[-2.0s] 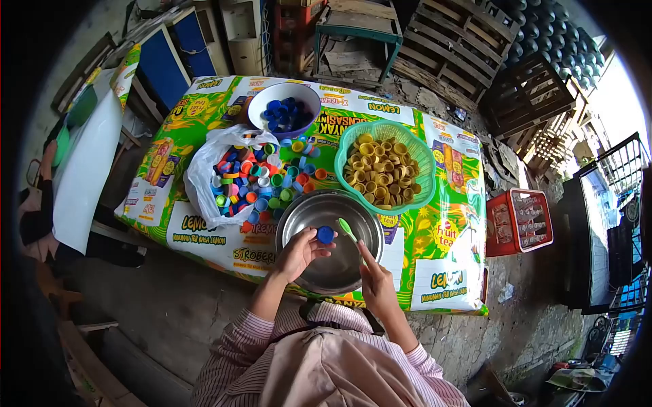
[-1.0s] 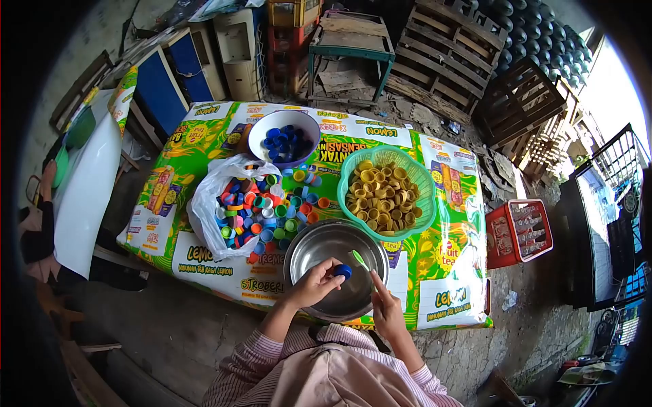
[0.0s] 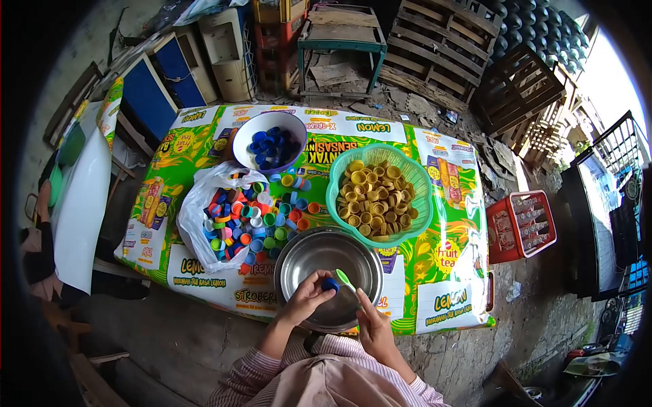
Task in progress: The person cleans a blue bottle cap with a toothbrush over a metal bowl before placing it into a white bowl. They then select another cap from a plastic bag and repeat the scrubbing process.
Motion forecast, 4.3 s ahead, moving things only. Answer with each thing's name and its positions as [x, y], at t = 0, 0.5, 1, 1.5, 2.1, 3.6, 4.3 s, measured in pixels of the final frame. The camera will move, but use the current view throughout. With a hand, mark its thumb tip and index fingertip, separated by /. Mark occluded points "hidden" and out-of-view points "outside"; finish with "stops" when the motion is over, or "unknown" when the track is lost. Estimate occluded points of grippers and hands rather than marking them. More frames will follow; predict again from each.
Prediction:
green and white toothbrush: [352, 288] [348, 287] [352, 291] [350, 292] [351, 284] [360, 298] [362, 303]
left hand: [333, 291]/[332, 276] [327, 289]/[324, 266] [329, 292]/[329, 277] [329, 291]/[330, 275] [316, 280]/[322, 264] [325, 293]/[325, 277] [331, 301]/[329, 285]
right hand: [359, 314]/[360, 289] [355, 317]/[356, 289] [357, 321]/[359, 295] [357, 321]/[357, 296] [357, 314]/[359, 289] [364, 323]/[370, 299] [368, 330]/[372, 306]

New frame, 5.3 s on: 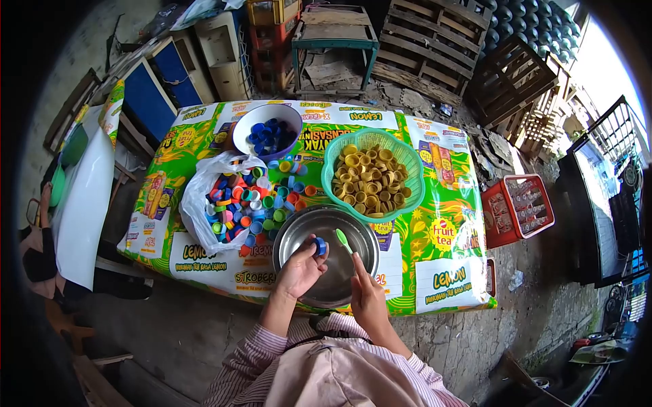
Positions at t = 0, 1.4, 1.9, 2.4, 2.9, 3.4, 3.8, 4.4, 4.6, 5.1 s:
green and white toothbrush: [349, 250] [336, 265] [332, 268] [341, 262] [345, 259] [346, 257] [356, 260] [359, 250] [357, 256] [339, 261]
blue bottle cap: [320, 246] [325, 242] [320, 247] [317, 251] [320, 252] [324, 247] [319, 261] hidden hidden hidden
left hand: [310, 246]/[315, 232] [328, 252]/[326, 235] [319, 255]/[322, 243] [319, 227]/[322, 255] [321, 230]/[321, 254] [323, 232]/[323, 248] [325, 265]/[324, 250] [288, 177]/[293, 166] [260, 130]/[247, 132] [233, 230]/[235, 223]
right hand: [354, 283]/[358, 256] [342, 286]/[340, 266] [341, 295]/[335, 272] [373, 288]/[349, 265] [364, 287]/[350, 264] [361, 283]/[354, 261] [370, 285]/[366, 263] [365, 281]/[365, 256] [362, 285]/[364, 261] [345, 288]/[346, 264]

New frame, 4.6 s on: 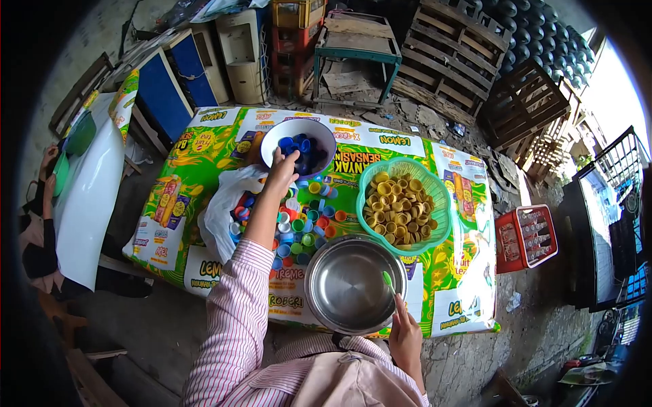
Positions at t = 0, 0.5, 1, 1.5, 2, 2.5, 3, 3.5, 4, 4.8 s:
green and white toothbrush: [392, 290] [375, 294] [374, 297] [396, 294] [408, 298] [411, 298] [386, 291] [378, 287] [381, 290] [383, 290]
blue bottle cap: hidden [262, 237] [258, 241] [294, 267] [356, 286] [354, 284] [364, 281] [362, 284] stops
left hand: [297, 151]/[279, 148] [261, 252]/[263, 245] [259, 252]/[256, 235] [298, 277]/[292, 254] [355, 293]/[361, 280] [354, 290]/[358, 278] [356, 281]/[364, 280] [355, 285]/[361, 283] [355, 287]/[360, 280] [351, 287]/[356, 276]
right hand: [395, 317]/[399, 296] [380, 319]/[383, 298] [375, 324]/[379, 303] [396, 319]/[401, 299] [411, 323]/[417, 303] [414, 323]/[420, 301] [398, 316]/[398, 295] [388, 315]/[386, 292] [393, 313]/[391, 291] [386, 319]/[389, 296]

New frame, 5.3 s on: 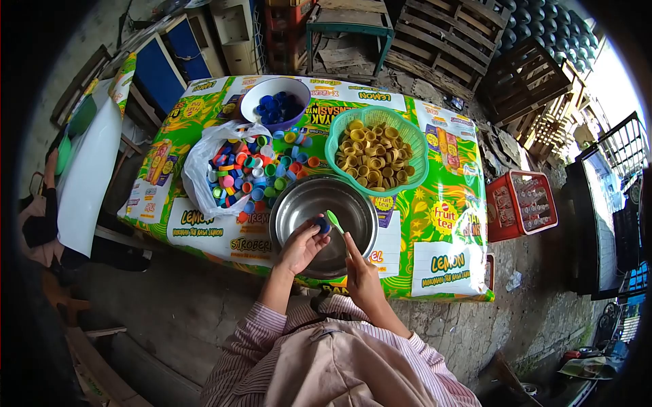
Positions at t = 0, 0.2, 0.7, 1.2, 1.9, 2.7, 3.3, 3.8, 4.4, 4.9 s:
blue bottle cap: [322, 226] [324, 225] [325, 228] [324, 227] [322, 222] [323, 221] [323, 222] [322, 214] [322, 220] [323, 213]
left hand: [316, 226]/[322, 215] [317, 225]/[321, 215] [320, 228]/[322, 217] [315, 226]/[318, 214] [314, 224]/[319, 213] [316, 224]/[320, 212] [315, 224]/[321, 214] [313, 218]/[321, 213] [311, 216]/[325, 208] [316, 211]/[324, 203]

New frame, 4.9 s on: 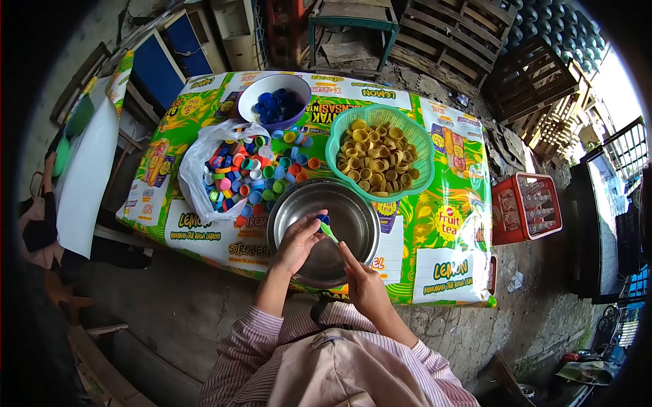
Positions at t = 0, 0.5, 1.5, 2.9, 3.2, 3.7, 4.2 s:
green and white toothbrush: [334, 239] [349, 232] [345, 234] [348, 241] [367, 246] [360, 244] [335, 244]
left hand: [315, 219]/[324, 210] [313, 210]/[324, 226] [314, 213]/[333, 223] [337, 224]/[336, 214] [326, 238]/[325, 216] [322, 231]/[325, 219] [256, 111]/[252, 117]
right hand: [346, 270]/[346, 242] [363, 264]/[355, 237] [355, 268]/[353, 239] [355, 273]/[356, 244] [376, 278]/[373, 252] [369, 277]/[368, 250] [339, 275]/[342, 250]

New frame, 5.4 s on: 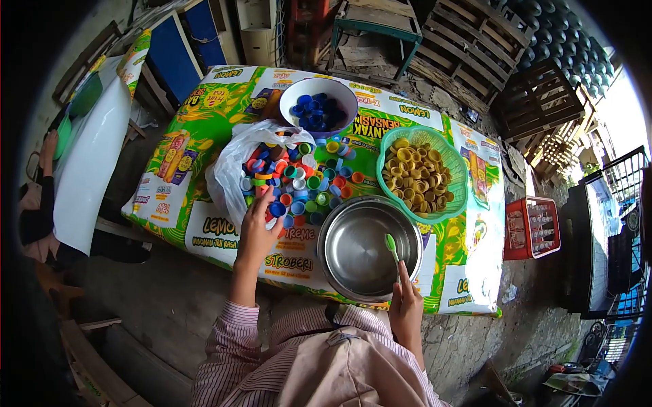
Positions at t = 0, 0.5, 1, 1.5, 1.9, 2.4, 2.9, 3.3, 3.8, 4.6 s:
green and white toothbrush: [395, 255] [425, 265] [428, 262] [409, 257] [391, 264] [398, 266] [400, 260] [409, 254] [404, 252] [411, 251]
blue bottle cap: [276, 209] [372, 249] [370, 247] [375, 246] [379, 253] [383, 254] [378, 247] [384, 249] [383, 246] [378, 250]
left hand: [280, 217]/[272, 186] [368, 257]/[380, 224] [367, 253]/[377, 224] [367, 249]/[374, 247] [368, 255]/[377, 251] [372, 255]/[382, 250] [370, 251]/[382, 246] [373, 251]/[389, 247] [374, 249]/[379, 245] [373, 259]/[371, 258]
right hand: [396, 287]/[402, 263] [424, 293]/[432, 270] [430, 289]/[437, 266] [414, 285]/[418, 262] [400, 292]/[400, 269] [404, 293]/[407, 270] [405, 288]/[412, 264] [410, 285]/[417, 260] [407, 281]/[411, 259] [413, 282]/[417, 257]

